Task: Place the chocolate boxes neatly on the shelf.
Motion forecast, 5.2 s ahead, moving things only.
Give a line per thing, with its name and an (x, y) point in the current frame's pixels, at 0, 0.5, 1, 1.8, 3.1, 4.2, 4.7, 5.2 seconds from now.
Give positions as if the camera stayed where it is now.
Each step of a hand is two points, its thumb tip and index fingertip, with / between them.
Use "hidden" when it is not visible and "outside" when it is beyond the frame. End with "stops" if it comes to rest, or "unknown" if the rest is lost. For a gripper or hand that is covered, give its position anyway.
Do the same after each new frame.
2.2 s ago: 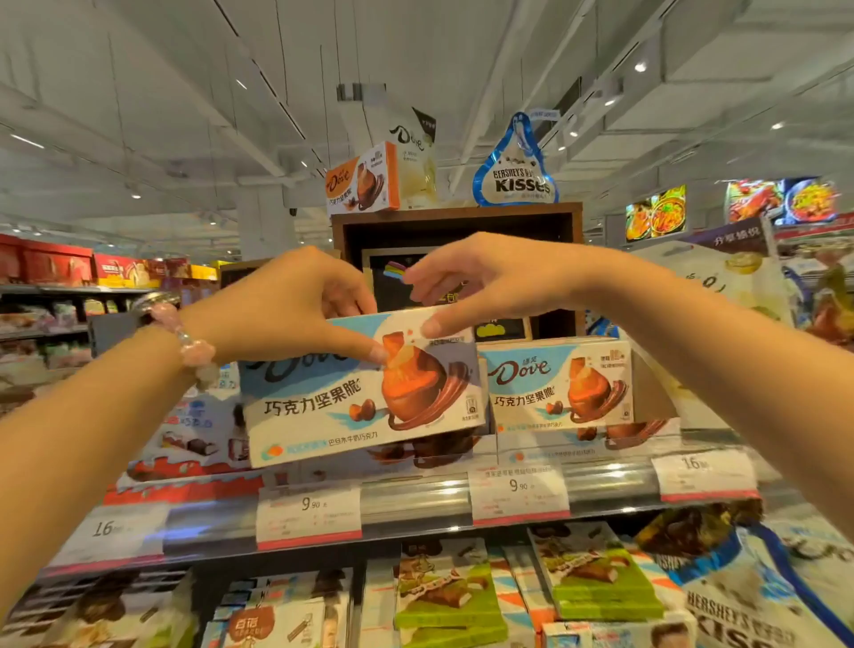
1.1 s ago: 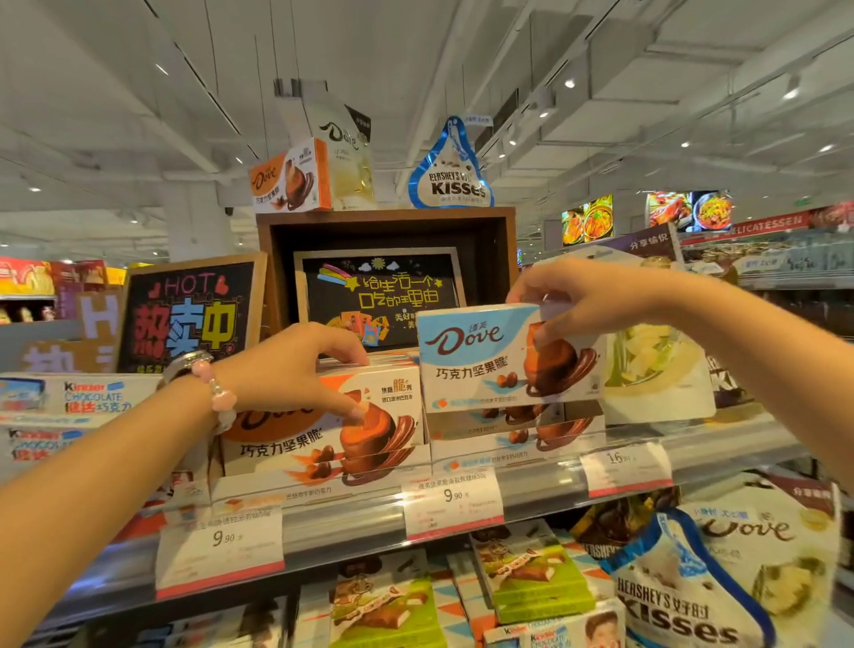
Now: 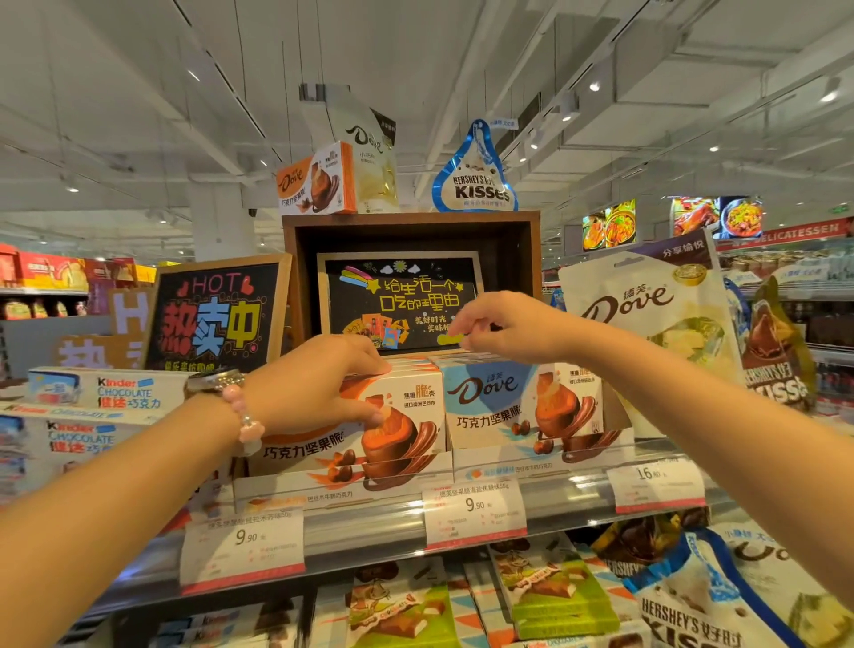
blue and white Dove chocolate box: hidden hidden hidden (506, 315) (534, 408) (526, 410) stops
orange and white Dove chocolate box: hidden hidden hidden hidden hidden (498, 306) (367, 268) (357, 318)
left hand: (398, 410)/(406, 373) (399, 414)/(405, 379) (395, 413)/(411, 372) (442, 390)/(424, 319) (471, 394)/(468, 370) (393, 407)/(383, 365) (353, 414)/(357, 366) (360, 419)/(341, 384)
right hand: (458, 337)/(441, 333) (392, 360)/(390, 366) (390, 354)/(393, 363) (568, 286)/(550, 292) (548, 340)/(534, 347) (496, 263)/(496, 271) (384, 228)/(384, 247) (350, 280)/(352, 289)

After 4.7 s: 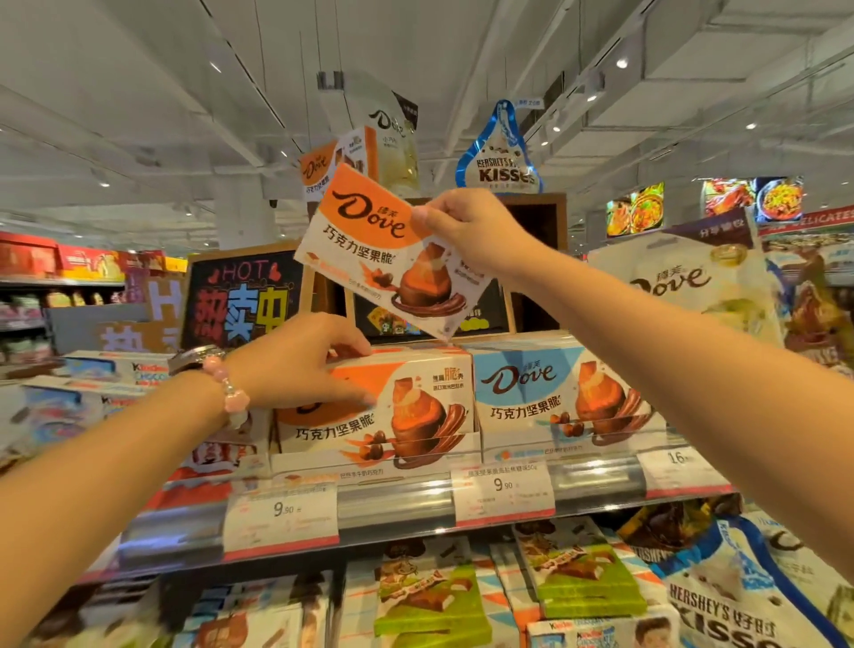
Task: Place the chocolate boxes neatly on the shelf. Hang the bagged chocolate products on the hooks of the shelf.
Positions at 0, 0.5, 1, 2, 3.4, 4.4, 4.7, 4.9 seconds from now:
orange and white Dove chocolate box: (395, 251) (385, 301) (370, 347) hidden hidden hidden hidden hidden
white Dove chocolate pouch: (694, 294) (694, 294) (694, 294) (694, 294) outside outside hidden outside
brown and gold Hershey's Kisses bag: (817, 327) (817, 327) (817, 327) (817, 327) outside outside outside outside
left hand: (383, 394)/(386, 348) (391, 398)/(371, 365) (321, 348)/(339, 333) (406, 304)/(413, 310) (736, 284)/(722, 293) outside outside outside
right hand: (412, 210)/(412, 230) (378, 262)/(379, 272) (366, 334)/(368, 341) (482, 288)/(463, 274) (828, 292)/(817, 315) outside outside outside

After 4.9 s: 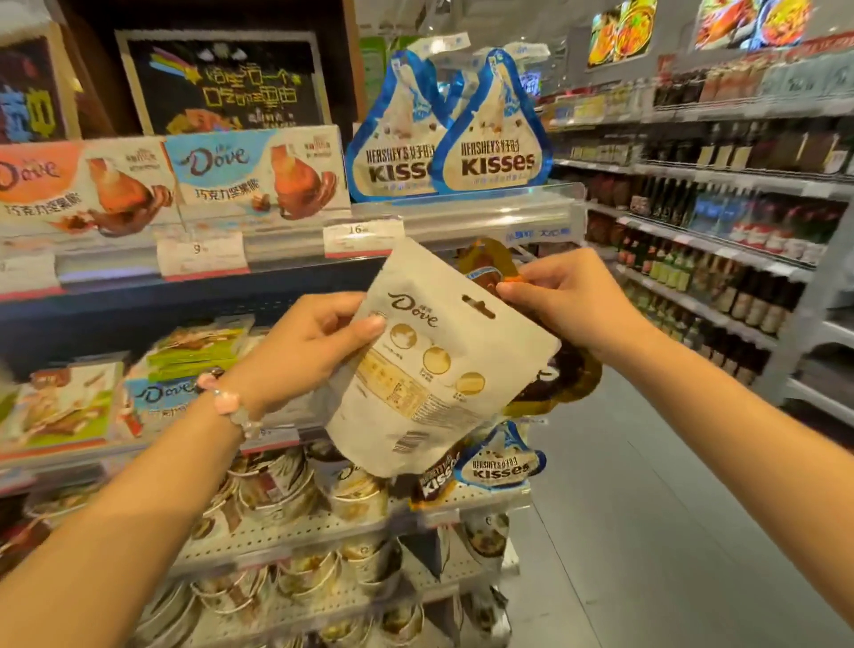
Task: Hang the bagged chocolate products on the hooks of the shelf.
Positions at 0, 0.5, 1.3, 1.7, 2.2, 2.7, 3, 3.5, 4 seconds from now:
white Dove chocolate pouch: (434, 361) (482, 420) (412, 406) (416, 391) (424, 375) stops
blue and white Hershey's Kisses bag: (448, 342) (448, 342) (446, 333) (530, 376) (556, 389) (552, 371) (589, 401) (596, 425) (563, 427)
white Dove chocolate pouch: (531, 303) (531, 303) (531, 303) (531, 303) (531, 303) (523, 291) (564, 327) (568, 398) (528, 401)
left hand: (387, 320)/(411, 313) (448, 369)/(451, 379) (369, 370)/(388, 370) (386, 351)/(393, 357) (389, 343)/(406, 334) (379, 347)/(393, 344) (378, 345)/(395, 335) (385, 340)/(400, 333) (402, 345)/(405, 350)
right hand: (499, 283)/(490, 287) (483, 342)/(475, 354) (475, 323)/(472, 320) (566, 330)/(561, 348) (546, 317)/(551, 322) (573, 304)/(570, 318) (592, 288)/(581, 325) (509, 379)/(484, 361) (486, 363)/(483, 374)

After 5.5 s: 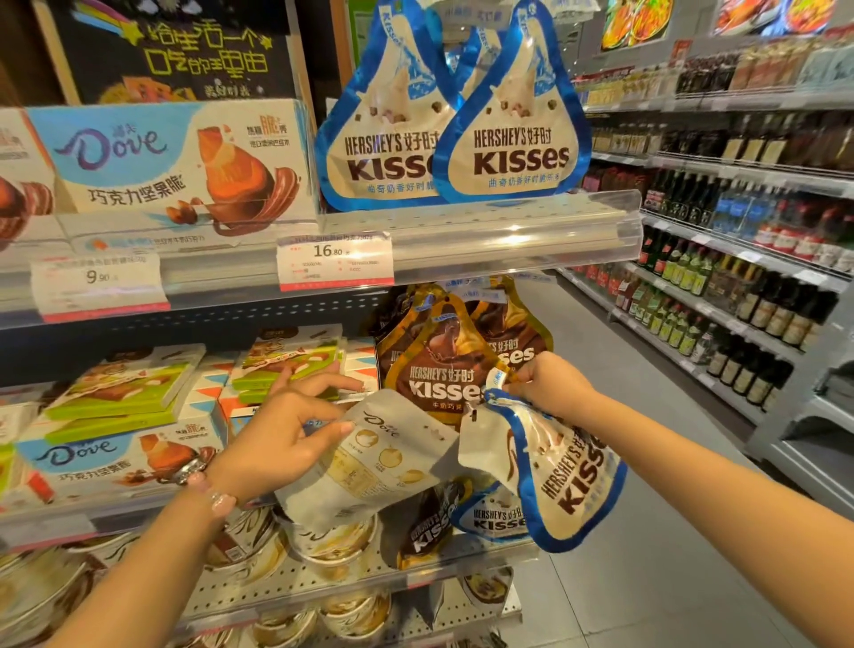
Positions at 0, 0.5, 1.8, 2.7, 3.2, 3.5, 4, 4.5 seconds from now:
white Dove chocolate pouch: (374, 461) (371, 463) (394, 475) (357, 311) (411, 246) (407, 207) (402, 210) (407, 220)
brown and gold Hershey's Kisses bag: (444, 367) (499, 385) stops
blue and white Hershey's Kisses bag: (560, 470) (563, 477) (543, 535) (556, 392) (498, 94) (449, 105) (443, 129) (425, 132)
white Dove chocolate pouch: (486, 441) (484, 449) (485, 440) (407, 418) (407, 394) (410, 345) (412, 352) (413, 356)
left hand: (355, 422)/(374, 429) (351, 419)/(374, 428) (418, 418)/(440, 426) (364, 352)/(373, 343) (385, 287)/(399, 271) (394, 253)/(369, 272) (398, 254)/(401, 263) (398, 259)/(394, 270)
right hand: (501, 389)/(528, 406) (505, 382)/(513, 395) (546, 389)/(524, 410) (530, 255)/(568, 315) outside outside/(500, 4) (458, 55)/(481, 97) (444, 113)/(480, 58)

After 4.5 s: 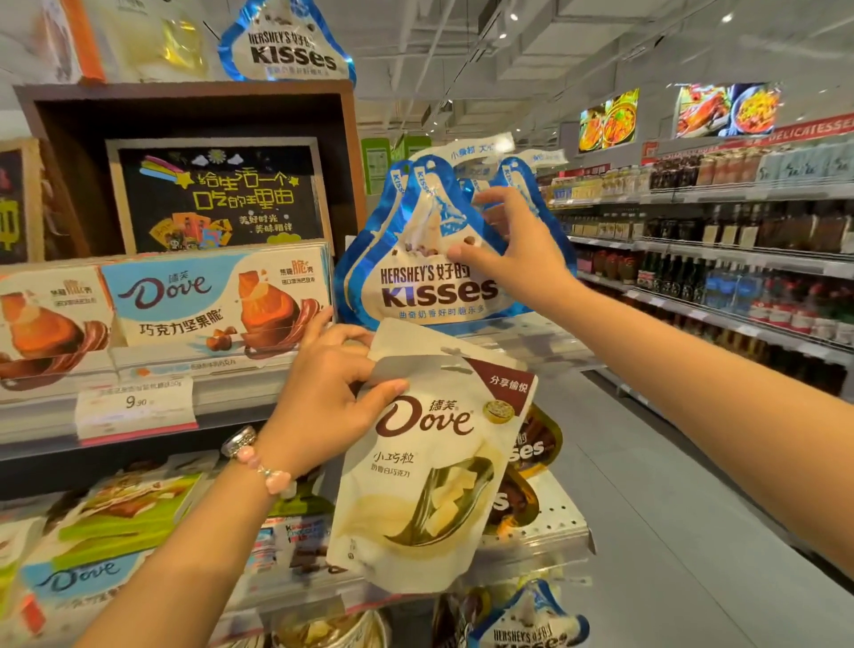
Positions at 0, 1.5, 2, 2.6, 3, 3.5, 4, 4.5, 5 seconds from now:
white Dove chocolate pouch: (416, 341) outside outside outside outside outside outside outside outside
white Dove chocolate pouch: (424, 470) outside outside outside (552, 644) (581, 626) outside (554, 613) (537, 615)
blue and white Hershey's Kisses bag: (527, 621) (527, 621) (527, 621) (527, 621) (527, 621) (585, 592) (602, 590) (608, 586) (588, 593)
left hand: (409, 379)/(405, 384) (416, 641)/(389, 567) outside outside outside outside/(511, 639) outside outside outside
right hand: (446, 248)/(474, 203) (608, 570)/(592, 577) (556, 615)/(553, 607) (544, 606)/(544, 620) (560, 613)/(556, 626) (573, 640)/(568, 638) (605, 631)/(597, 620) (601, 590)/(594, 585) (582, 592)/(573, 579)

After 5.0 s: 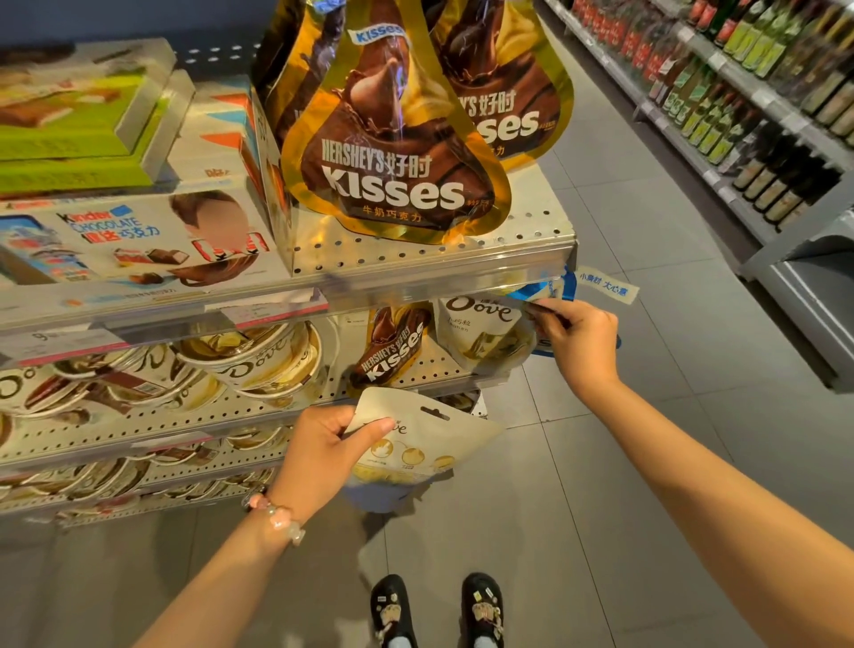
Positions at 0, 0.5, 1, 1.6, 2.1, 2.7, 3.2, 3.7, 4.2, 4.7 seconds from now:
white Dove chocolate pouch: (411, 445) (414, 444) (408, 437) (402, 404) (381, 380) (452, 392) (470, 387) (398, 358) (373, 351) (361, 348)
blue and white Hershey's Kisses bag: (554, 314) (557, 315) (573, 313) (615, 408) (467, 557) (500, 495) (517, 473) (435, 434) (381, 418) (371, 415)
brown and gold Hershey's Kisses bag: (391, 345) (391, 345) (391, 345) (391, 345) (391, 345) (391, 345) (376, 343) (262, 439) (207, 465) (200, 465)
left hand: (399, 421)/(395, 424) (397, 424)/(394, 425) (391, 414)/(394, 410) (388, 372)/(387, 381) (387, 383)/(396, 388) (376, 338)/(364, 348) (359, 332)/(354, 346) (267, 420)/(266, 423) (226, 436)/(226, 441) (231, 434)/(232, 440)
right hand: (541, 309)/(534, 297) (530, 301)/(526, 299) (560, 302)/(569, 293) (647, 334)/(677, 349) (374, 496)/(419, 410) (475, 395)/(498, 430) (484, 391)/(508, 403) (421, 360)/(441, 368) (390, 342)/(410, 353) (369, 347)/(409, 376)

